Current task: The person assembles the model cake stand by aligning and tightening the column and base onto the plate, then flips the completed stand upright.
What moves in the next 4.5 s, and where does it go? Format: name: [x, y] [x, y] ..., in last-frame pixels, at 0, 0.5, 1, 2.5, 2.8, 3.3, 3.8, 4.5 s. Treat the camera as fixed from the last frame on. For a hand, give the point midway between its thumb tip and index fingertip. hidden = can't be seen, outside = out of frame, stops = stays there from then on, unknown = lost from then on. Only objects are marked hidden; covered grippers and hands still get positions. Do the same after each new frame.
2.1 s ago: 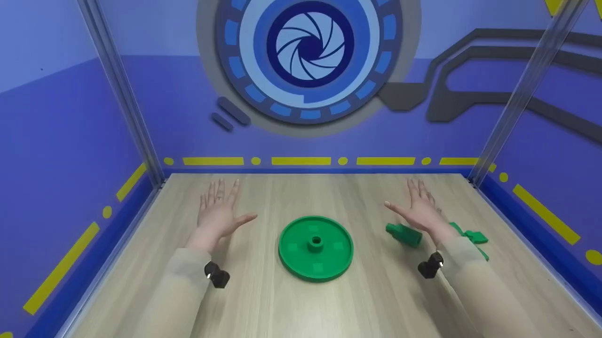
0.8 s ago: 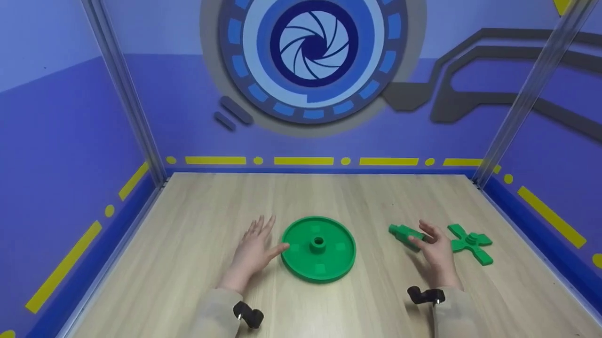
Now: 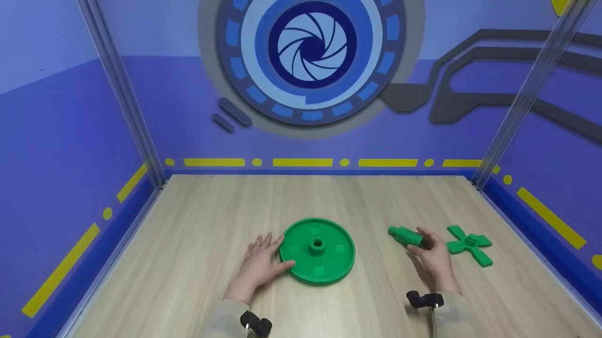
green cylindrical column: [406, 237] [407, 236] [407, 237] [374, 228] [363, 228] [344, 226] [326, 226] [320, 233]
right hand: [417, 241] [416, 241] [417, 241] [380, 224] [369, 224] [349, 222] [331, 222] [324, 228]

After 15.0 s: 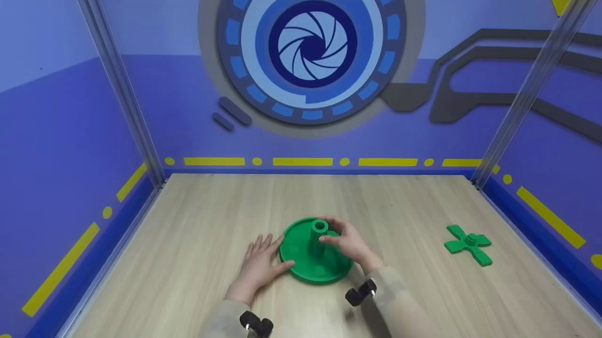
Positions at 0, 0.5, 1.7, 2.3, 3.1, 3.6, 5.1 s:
right hand: [321, 231] [321, 232] [320, 229] [321, 229] [321, 229] [343, 226] [474, 234]

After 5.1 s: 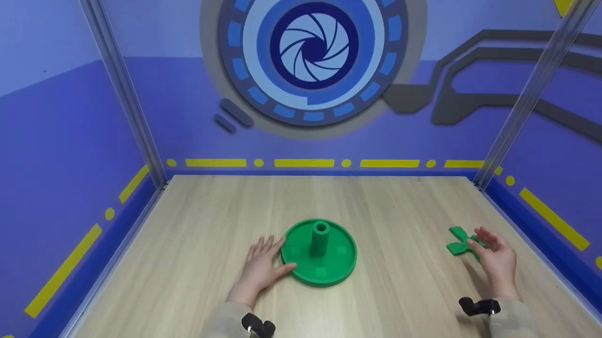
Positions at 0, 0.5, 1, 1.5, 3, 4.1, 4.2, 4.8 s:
green cross-shaped base: [468, 244] [471, 245] [471, 245] [469, 244] [398, 223] [343, 221] [338, 220] [324, 219]
right hand: [476, 235] [484, 248] [481, 255] [481, 253] [416, 229] [366, 220] [360, 219] [344, 218]

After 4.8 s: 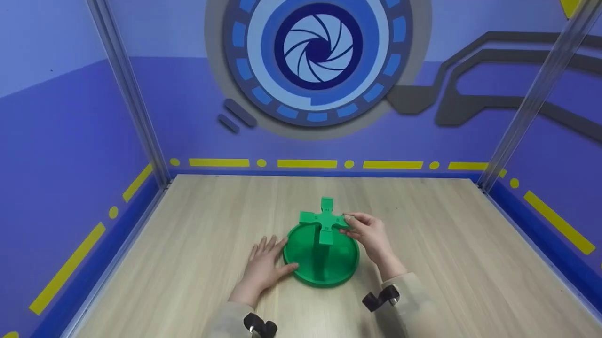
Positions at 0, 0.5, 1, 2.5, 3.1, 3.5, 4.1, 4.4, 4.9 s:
right hand: [347, 220] [344, 223] [344, 226] [337, 237] [351, 230] [348, 219] [347, 222] [348, 227] [346, 231]

